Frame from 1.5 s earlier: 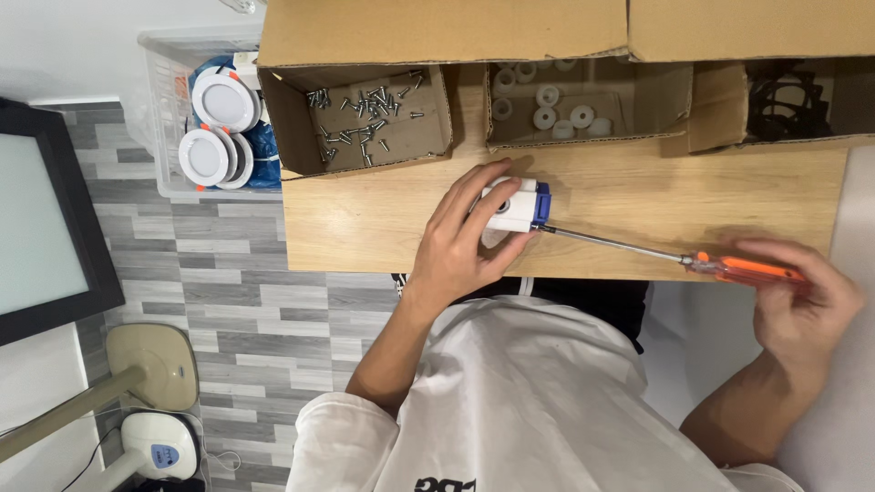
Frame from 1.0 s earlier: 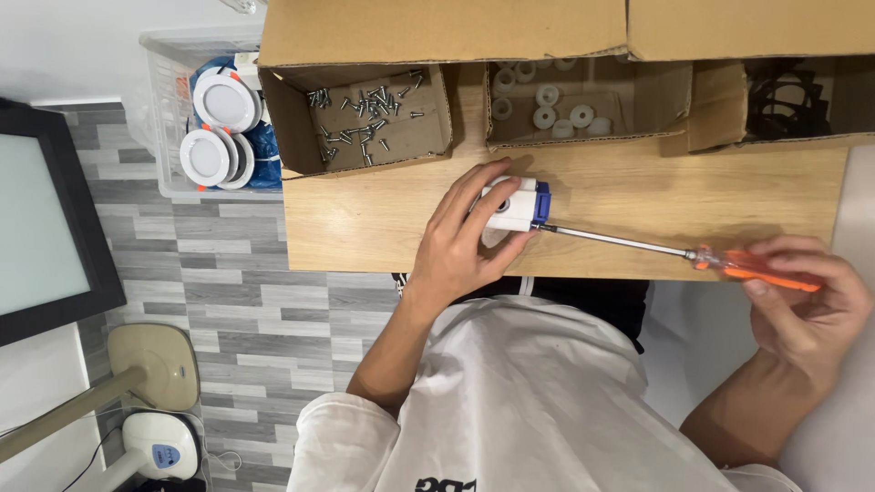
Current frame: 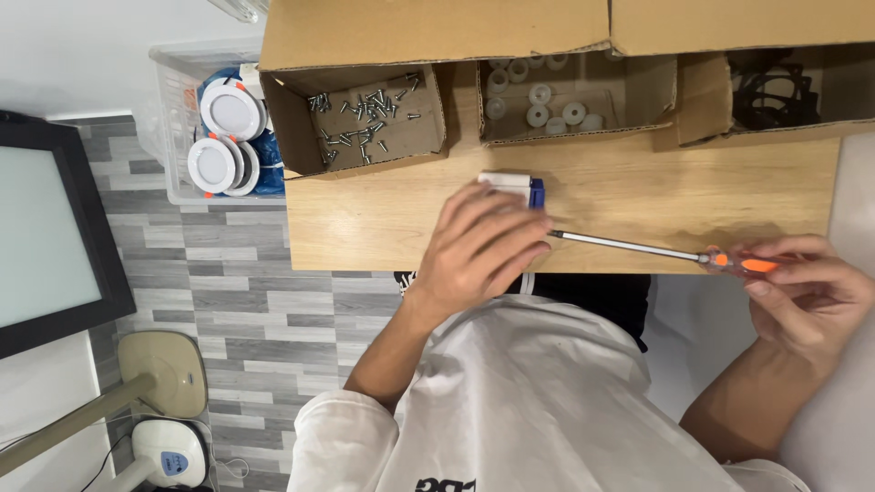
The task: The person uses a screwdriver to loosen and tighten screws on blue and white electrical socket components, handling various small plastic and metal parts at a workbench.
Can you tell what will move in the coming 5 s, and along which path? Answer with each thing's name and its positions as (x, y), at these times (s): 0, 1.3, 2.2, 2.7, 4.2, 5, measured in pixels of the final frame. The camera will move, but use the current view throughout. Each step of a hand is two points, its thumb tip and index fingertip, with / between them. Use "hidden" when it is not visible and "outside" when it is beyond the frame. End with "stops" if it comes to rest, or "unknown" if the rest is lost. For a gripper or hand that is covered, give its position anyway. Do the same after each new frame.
orange-handled screwdriver: (710, 258) (725, 237) (699, 247) (690, 255) stops
blue and white electrical socket: (510, 200) (518, 205) (520, 211) stops
left hand: (551, 249)/(547, 229) (552, 233)/(539, 183) (555, 243)/(545, 204) stops
right hand: (752, 286)/(775, 278) (803, 256)/(810, 238) (773, 253)/(773, 242) (747, 269)/(750, 249) (737, 269)/(742, 253) (731, 278)/(746, 263)

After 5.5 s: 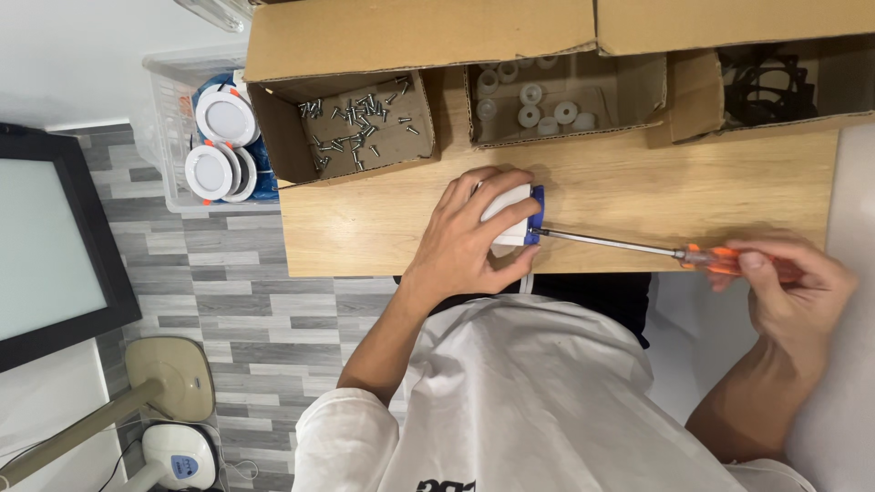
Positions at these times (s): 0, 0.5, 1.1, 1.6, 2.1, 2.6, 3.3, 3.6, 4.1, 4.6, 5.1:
orange-handled screwdriver: (686, 256) (683, 251) (688, 254) (690, 246) (690, 253) (690, 251) (699, 251) (712, 246) (733, 233) (733, 234) (725, 244)
left hand: (538, 243)/(536, 209) (527, 233)/(534, 208) (527, 232)/(535, 208) (524, 230)/(533, 211) (524, 229)/(535, 208) (527, 228)/(536, 209) (542, 231)/(538, 214) (530, 234)/(528, 225) (462, 191)/(439, 162) (545, 252)/(524, 186) (549, 234)/(533, 207)
right hand: (743, 250)/(734, 243) (751, 234)/(727, 235) (781, 259)/(740, 235) (737, 264)/(761, 246) (743, 263)/(747, 249) (736, 288)/(757, 243) (756, 273)/(768, 262) (776, 271)/(787, 263) (801, 266)/(816, 253) (823, 259)/(832, 243) (820, 261)/(823, 247)

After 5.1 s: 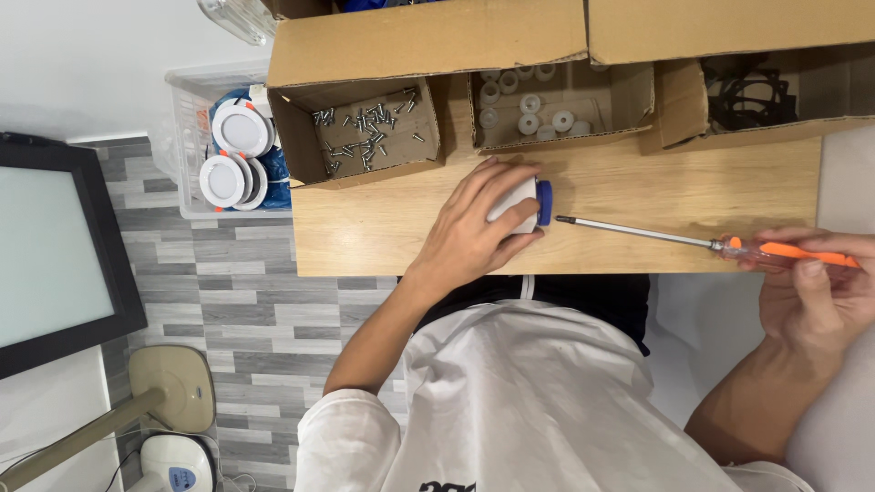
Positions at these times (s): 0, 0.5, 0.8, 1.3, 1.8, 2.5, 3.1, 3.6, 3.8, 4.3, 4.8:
orange-handled screwdriver: (718, 245) (705, 253) (703, 252) (695, 255) (689, 250) (686, 256) (692, 251) (691, 254) (692, 250) (694, 258) (690, 258)
left hand: (546, 230)/(532, 204) (545, 237)/(545, 219) (544, 237)/(550, 218) stops
right hand: (808, 259)/(811, 246) (790, 262)/(796, 250) (789, 260)/(790, 248) (756, 253)/(753, 248) (751, 283)/(760, 249) (739, 280)/(750, 252) (734, 275)/(765, 255) (749, 261)/(755, 250) (742, 275)/(766, 250) (752, 273)/(767, 253) (748, 257)/(750, 240)

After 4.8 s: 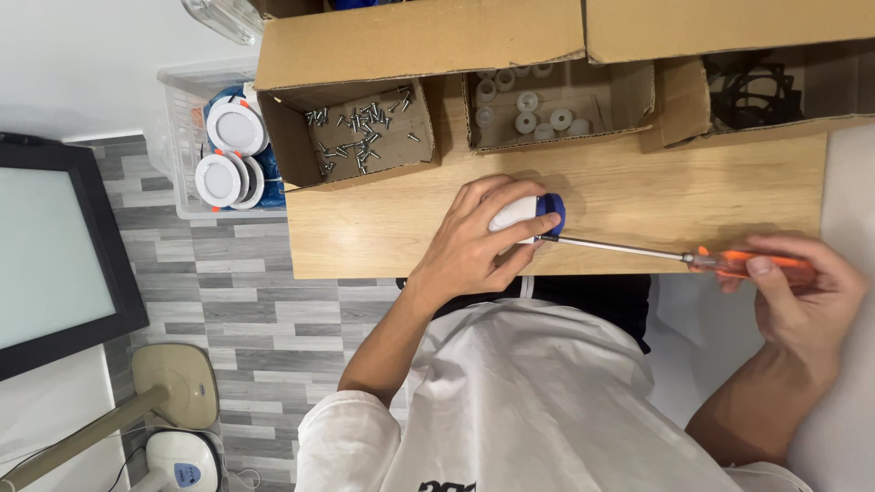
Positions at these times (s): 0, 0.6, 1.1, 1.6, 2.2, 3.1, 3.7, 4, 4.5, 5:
orange-handled screwdriver: (692, 258) (691, 260) (695, 256) (696, 261) (693, 258) (707, 262) (740, 251) (755, 246) (742, 242) (748, 233)
left hand: (531, 234)/(554, 220) (530, 237)/(554, 221) (531, 234)/(553, 219) (533, 231)/(552, 218) (534, 232)/(553, 219) (553, 230)/(564, 223) (535, 226)/(528, 214) (406, 136)/(392, 144) (540, 245)/(518, 207) (563, 239)/(543, 195)
right hand: (752, 257)/(754, 240) (762, 243)/(741, 247) (754, 279)/(773, 254) (763, 274)/(767, 260) (767, 254)/(754, 246) (779, 281)/(822, 260) (837, 283)/(812, 243) (840, 271)/(819, 242) (842, 261)/(811, 233) (857, 242)/(833, 230)

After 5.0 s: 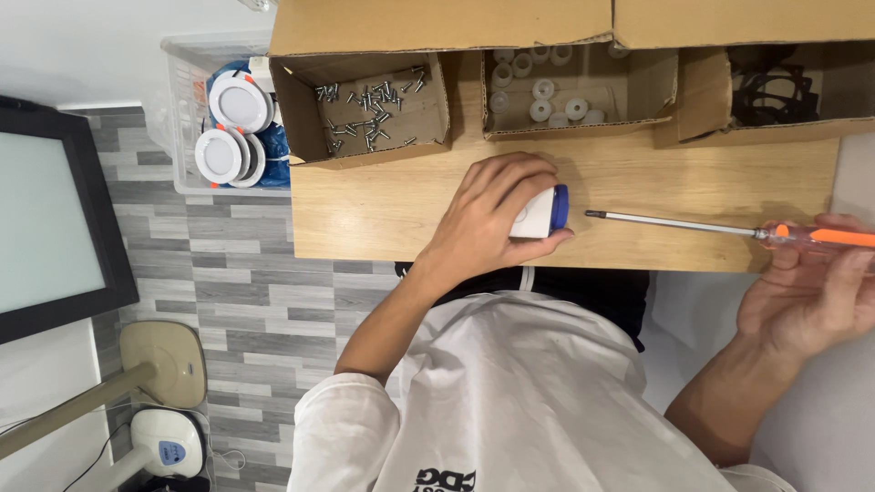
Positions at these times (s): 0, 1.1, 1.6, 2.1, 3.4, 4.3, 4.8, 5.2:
orange-handled screwdriver: (755, 234) (716, 242) (712, 237) (709, 241) (700, 261) (694, 259) stops
left hand: (572, 229)/(555, 184) (564, 244)/(558, 219) (563, 240)/(563, 217) (560, 239)/(566, 215) stops
right hand: (864, 247)/(839, 235) (806, 241)/(865, 211) (802, 231)/(841, 209) (799, 234)/(818, 226) (764, 283)/(802, 256) (787, 236)/(747, 252) (744, 284)/(766, 263) (755, 262)/(763, 246)

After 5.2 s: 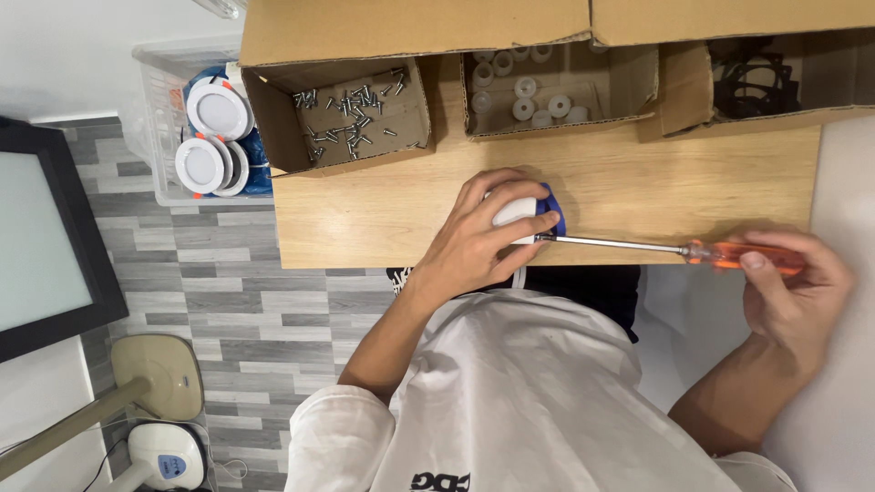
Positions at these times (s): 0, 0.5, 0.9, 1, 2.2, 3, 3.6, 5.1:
blue and white electrical socket: (528, 215) (529, 214) (528, 214) (528, 214) (530, 216) (529, 222) (534, 233) (535, 224)
left hand: (547, 238)/(555, 219) (546, 238)/(556, 218) (547, 237)/(555, 218) (546, 237)/(554, 219) (538, 236)/(556, 221) (537, 240)/(557, 227) (555, 248)/(562, 235) (563, 260)/(572, 186)
right hand: (748, 252)/(755, 236) (751, 239)/(744, 236) (755, 245)/(744, 230) (769, 225)/(732, 237) (737, 284)/(760, 233) (766, 233)/(735, 239) (763, 286)/(775, 279) (742, 255)/(765, 247)

